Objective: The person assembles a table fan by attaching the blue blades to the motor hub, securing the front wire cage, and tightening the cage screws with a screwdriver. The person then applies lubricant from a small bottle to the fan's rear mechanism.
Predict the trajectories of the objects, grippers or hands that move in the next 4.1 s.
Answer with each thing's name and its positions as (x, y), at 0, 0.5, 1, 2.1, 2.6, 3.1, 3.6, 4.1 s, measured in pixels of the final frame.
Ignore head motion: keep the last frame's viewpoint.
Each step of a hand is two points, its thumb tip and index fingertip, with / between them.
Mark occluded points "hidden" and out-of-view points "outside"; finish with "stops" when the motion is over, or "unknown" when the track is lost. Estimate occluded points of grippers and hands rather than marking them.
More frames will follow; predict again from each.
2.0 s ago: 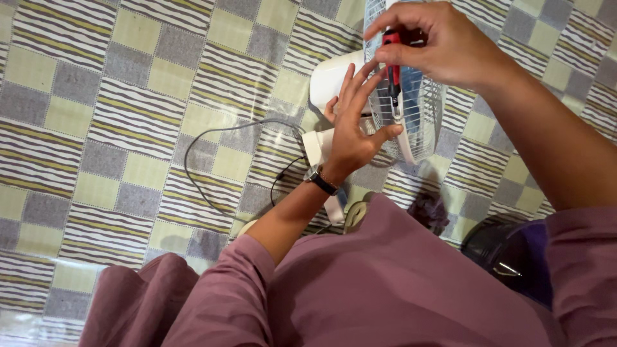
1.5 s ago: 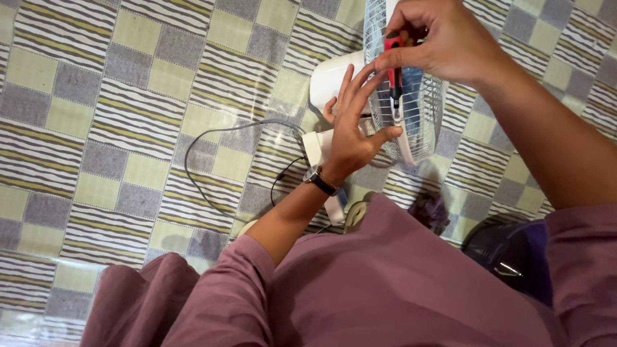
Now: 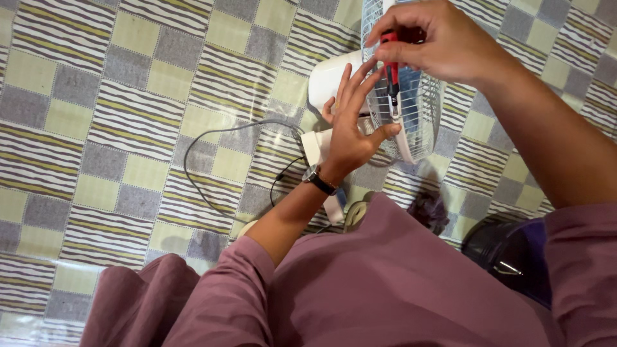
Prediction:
white table fan with blue blades: (384, 96) (386, 97) (384, 95) (386, 96) (387, 95) (391, 80) (371, 67) (368, 68)
red and black screwdriver: (391, 67) (393, 72) (388, 67) (388, 69) (395, 66) (510, 4) (431, 34) (440, 54)
left hand: (404, 130)/(381, 73) (403, 134)/(381, 77) (405, 130)/(381, 73) (405, 130)/(381, 72) (405, 128)/(380, 70) (386, 57)/(369, 14) outside outside
right hand: (380, 49)/(371, 37) (376, 62)/(385, 45) (388, 51)/(371, 35) (386, 54)/(367, 35) (379, 55)/(383, 47) outside (426, 31)/(419, 32) (401, 23)/(392, 28)

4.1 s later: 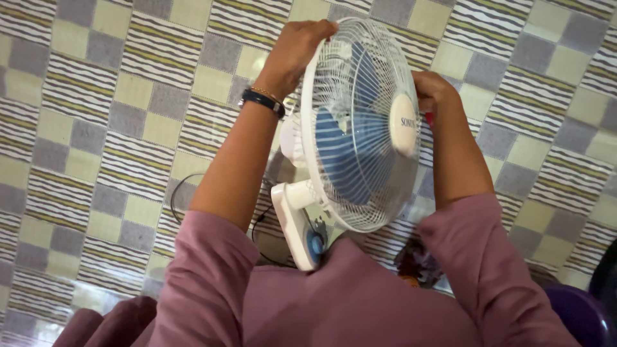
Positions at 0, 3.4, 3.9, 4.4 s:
white table fan with blue blades: (347, 133) (343, 130) (356, 101) (350, 97)
left hand: (329, 31)/(334, 33) (292, 46)/(297, 41) outside outside
right hand: (398, 76)/(391, 81) (424, 103)/(412, 106) (403, 30)/(401, 39) (398, 36)/(400, 39)

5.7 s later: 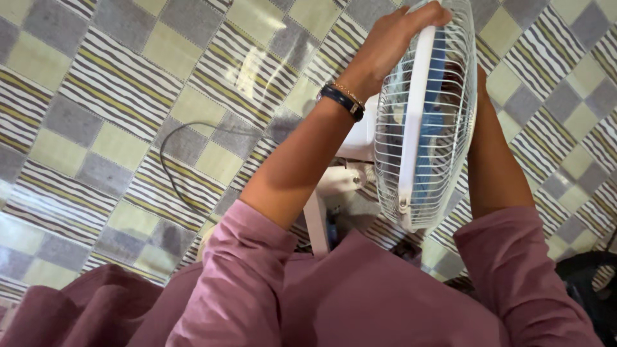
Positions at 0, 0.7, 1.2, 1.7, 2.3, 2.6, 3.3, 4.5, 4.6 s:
white table fan with blue blades: (405, 123) (398, 125) (418, 147) (395, 146) (385, 151) (385, 151) (390, 148) (387, 141) (390, 141)
red and black screwdriver: (467, 143) (467, 143) (505, 125) (446, 123) (422, 126) (417, 126) (402, 140) stops
left hand: (439, 16)/(444, 27) (391, 17)/(389, 28) (431, 128)/(419, 75) (421, 204)/(407, 117) (420, 205)/(403, 119) (420, 204)/(402, 119) (422, 196)/(399, 114) (412, 194)/(367, 104) (413, 194)/(368, 104)
right hand: (451, 52)/(443, 56) (472, 100)/(485, 92) (505, 112)/(513, 111) (442, 124)/(466, 78) (415, 128)/(434, 101) (412, 132)/(424, 105) (403, 116)/(395, 101) (405, 113)/(392, 102) (400, 113)/(391, 101)

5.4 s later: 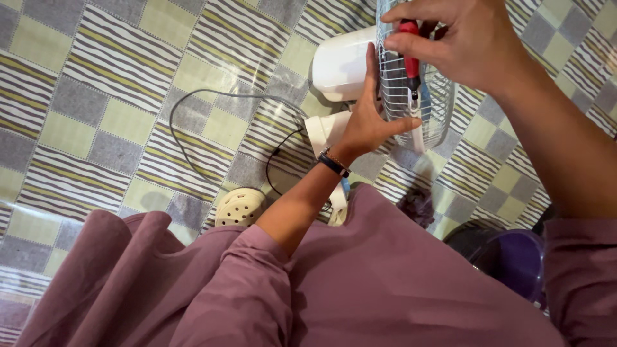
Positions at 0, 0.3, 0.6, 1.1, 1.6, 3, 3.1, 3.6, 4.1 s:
red and black screwdriver: (411, 56) (411, 53) (409, 63) (422, 48) stops
right hand: (394, 42)/(399, 19) (400, 47)/(385, 24) (403, 53)/(397, 35) (409, 31)/(420, 14) (409, 35)/(410, 16) (406, 28)/(421, 15) stops

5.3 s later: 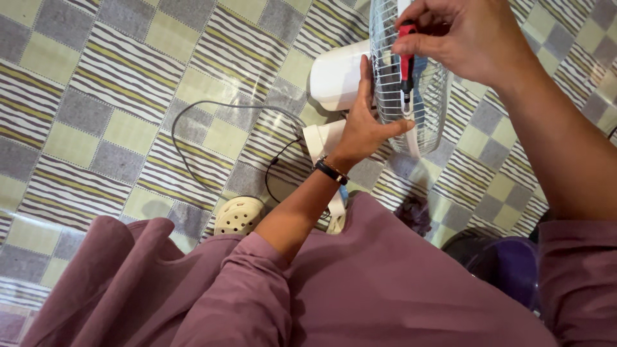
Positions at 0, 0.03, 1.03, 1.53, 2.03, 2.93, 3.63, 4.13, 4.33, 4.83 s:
red and black screwdriver: (407, 62) (408, 62) (421, 48) (414, 54) (411, 56) (409, 56) (408, 63) (409, 65) (395, 86) (419, 57)
right hand: (396, 47)/(405, 31) (396, 47)/(406, 31) (429, 28)/(424, 28) (409, 38)/(413, 16) (399, 42)/(408, 24) (398, 41)/(408, 23) (401, 43)/(395, 33) (392, 60)/(401, 43) (385, 81)/(397, 60) (424, 55)/(425, 40)

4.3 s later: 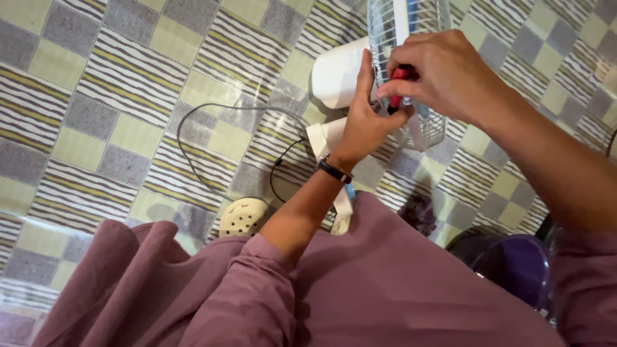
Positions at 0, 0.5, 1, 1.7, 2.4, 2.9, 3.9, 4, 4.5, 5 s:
red and black screwdriver: (398, 89) (423, 60) (424, 66) (412, 71) (414, 76) (411, 78) (411, 82) (413, 86) (410, 78) (412, 76)
left hand: (410, 119)/(366, 57) (411, 127)/(367, 67) (413, 127)/(368, 66) (414, 128)/(371, 66) (417, 130)/(373, 67) (417, 131)/(373, 70) (417, 132)/(376, 70) (417, 131)/(375, 69) stops
right hand: (389, 84)/(400, 63) (428, 58)/(429, 43) (411, 60)/(431, 45) (400, 66)/(404, 50) (405, 70)/(397, 58) (395, 77)/(403, 59) (387, 58)/(400, 54) (391, 64)/(397, 56) (404, 75)/(402, 59) (395, 79)/(406, 60)

